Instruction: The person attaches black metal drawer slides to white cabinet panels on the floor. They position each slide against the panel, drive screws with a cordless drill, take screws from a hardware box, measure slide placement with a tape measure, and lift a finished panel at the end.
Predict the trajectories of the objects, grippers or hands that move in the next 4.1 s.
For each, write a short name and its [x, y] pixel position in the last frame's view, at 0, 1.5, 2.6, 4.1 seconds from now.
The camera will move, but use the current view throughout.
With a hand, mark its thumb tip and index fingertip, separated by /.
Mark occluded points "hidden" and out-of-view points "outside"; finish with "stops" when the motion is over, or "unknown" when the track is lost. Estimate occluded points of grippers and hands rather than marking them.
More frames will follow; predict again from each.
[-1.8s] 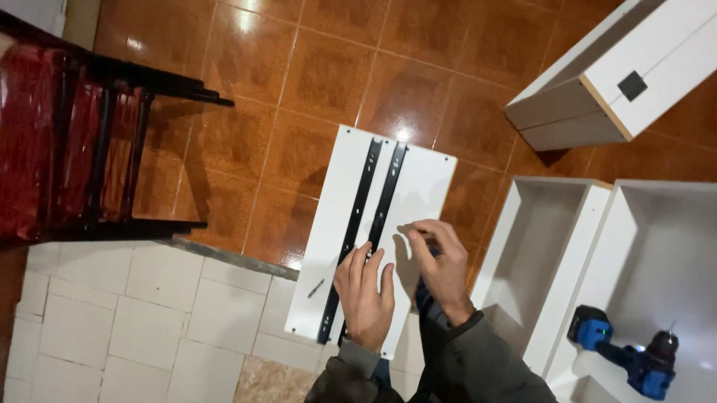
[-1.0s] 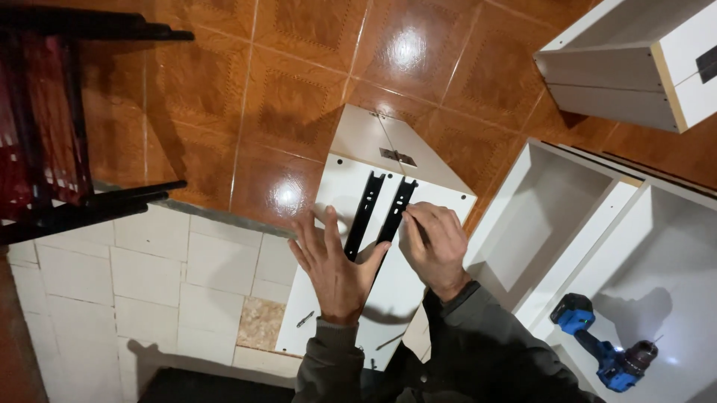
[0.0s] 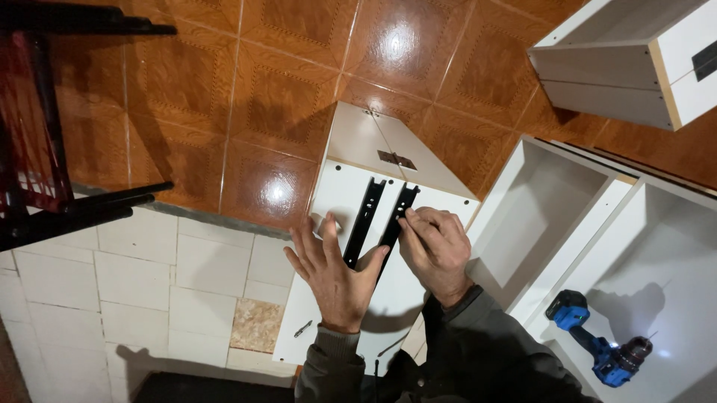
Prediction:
black metal drawer slide: [383, 251] [378, 280] [435, 402] [435, 402]
left hand: [386, 253]/[329, 217] [380, 270]/[323, 240] outside outside
right hand: [402, 220]/[409, 213] [421, 226]/[422, 223] outside outside

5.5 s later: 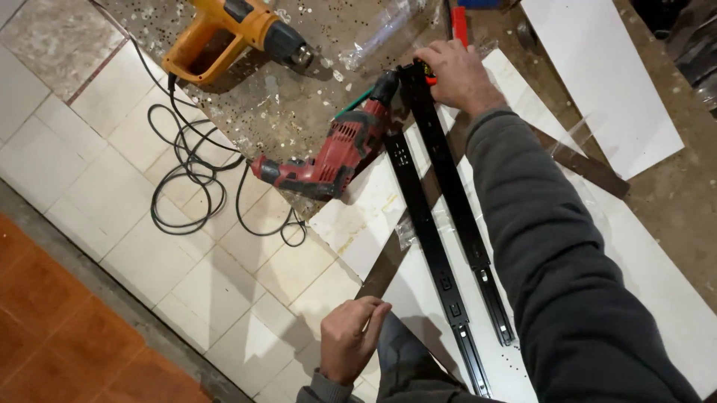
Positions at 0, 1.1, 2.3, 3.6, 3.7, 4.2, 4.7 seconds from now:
red tape measure: [429, 74] outside outside outside outside outside outside
left hand: [384, 305]/[377, 307] outside outside outside outside outside outside
right hand: [431, 83]/[420, 50] outside outside outside outside outside outside

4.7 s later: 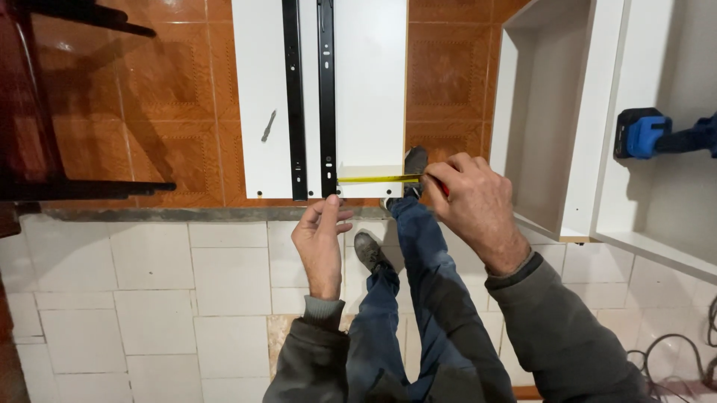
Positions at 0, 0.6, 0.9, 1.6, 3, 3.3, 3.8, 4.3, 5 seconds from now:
red tape measure: [440, 187] [443, 185] [444, 184] [450, 165] outside outside outside outside outside
black metal drawer slide: [327, 78] [327, 78] [327, 78] [327, 78] [313, 54] [314, 50] [314, 50] [314, 48] [312, 40]
left hand: [331, 199]/[342, 204] [333, 200]/[342, 205] [333, 199]/[343, 206] [351, 202]/[360, 209] [316, 15]/outside stops
right hand: [428, 183]/[431, 175] [429, 181]/[433, 172] [431, 181]/[435, 172] [434, 160]/[437, 152] outside outside outside outside outside

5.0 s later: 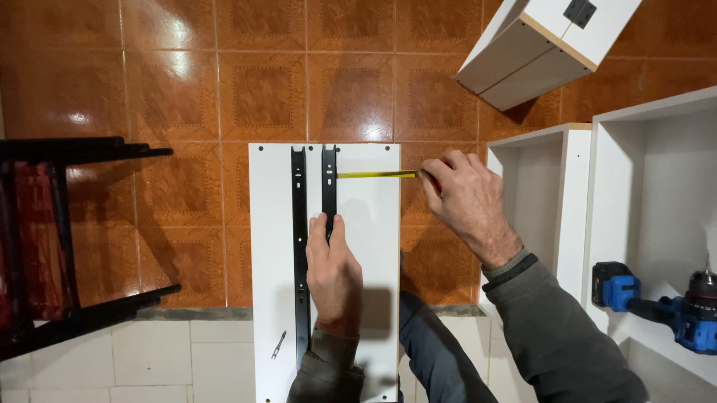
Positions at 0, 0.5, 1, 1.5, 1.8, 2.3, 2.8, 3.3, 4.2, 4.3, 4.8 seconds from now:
blue cordless drill: [668, 312] [668, 312] [668, 312] [668, 312] [679, 300] [643, 377] [492, 390] [301, 191] [291, 151] stops
red tape measure: [432, 181] [479, 260] [540, 368] [593, 304] [588, 329] stops
black metal drawer slide: [330, 253] [340, 279] [340, 279] [340, 279] [340, 279] [340, 279] [340, 279] [308, 218] [314, 211] stops
left hand: [335, 237]/[334, 218] [398, 288]/[382, 268] outside outside/[497, 395] [520, 402]/[524, 389] outside [363, 375]/[355, 355] [305, 197]/[248, 183] [319, 183]/[257, 162] stops
right hand: [423, 176]/[428, 170] [456, 247]/[466, 220] [554, 346]/[533, 343] [569, 302]/[603, 295] [596, 292]/[614, 289] [612, 337]/[624, 325] [487, 376]/[492, 358] [390, 270]/[380, 218] [371, 240]/[367, 190] [372, 240]/[368, 190] [371, 235]/[365, 184]

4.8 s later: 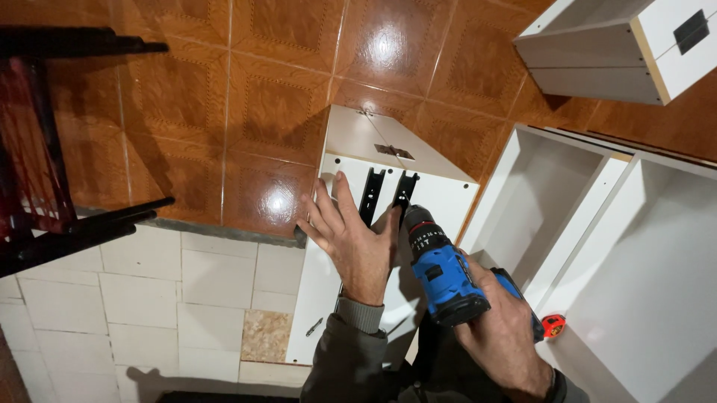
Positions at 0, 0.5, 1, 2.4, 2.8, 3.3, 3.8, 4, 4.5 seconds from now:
blue cordless drill: [450, 280] [450, 280] [453, 278] [457, 270] [457, 267] [459, 264] [457, 258] [462, 260] [504, 313]
black metal drawer slide: [390, 244] [391, 244] [391, 243] [383, 236] [382, 233] [381, 231] [380, 233] [380, 235] [376, 251]
right hand: [455, 305]/[465, 254] [456, 304]/[466, 255] [463, 310]/[472, 255] [466, 307]/[474, 248] [465, 306]/[477, 249] [466, 302]/[478, 247] [464, 296]/[477, 240] [469, 302]/[478, 257] [485, 341]/[508, 300]

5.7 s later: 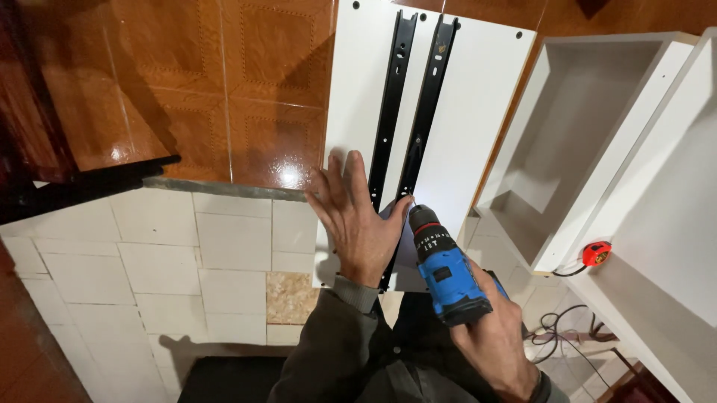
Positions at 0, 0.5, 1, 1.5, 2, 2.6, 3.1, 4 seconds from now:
blue cordless drill: [451, 280] [447, 276] [448, 277] [446, 274] [443, 269] [448, 268] [451, 262] [481, 281]
right hand: [457, 302]/[468, 256] [456, 301]/[465, 252] [455, 302]/[467, 253] [457, 303]/[467, 251] [454, 299]/[466, 246] [459, 298]/[469, 246] [461, 295]/[470, 240] [478, 310]/[488, 259]

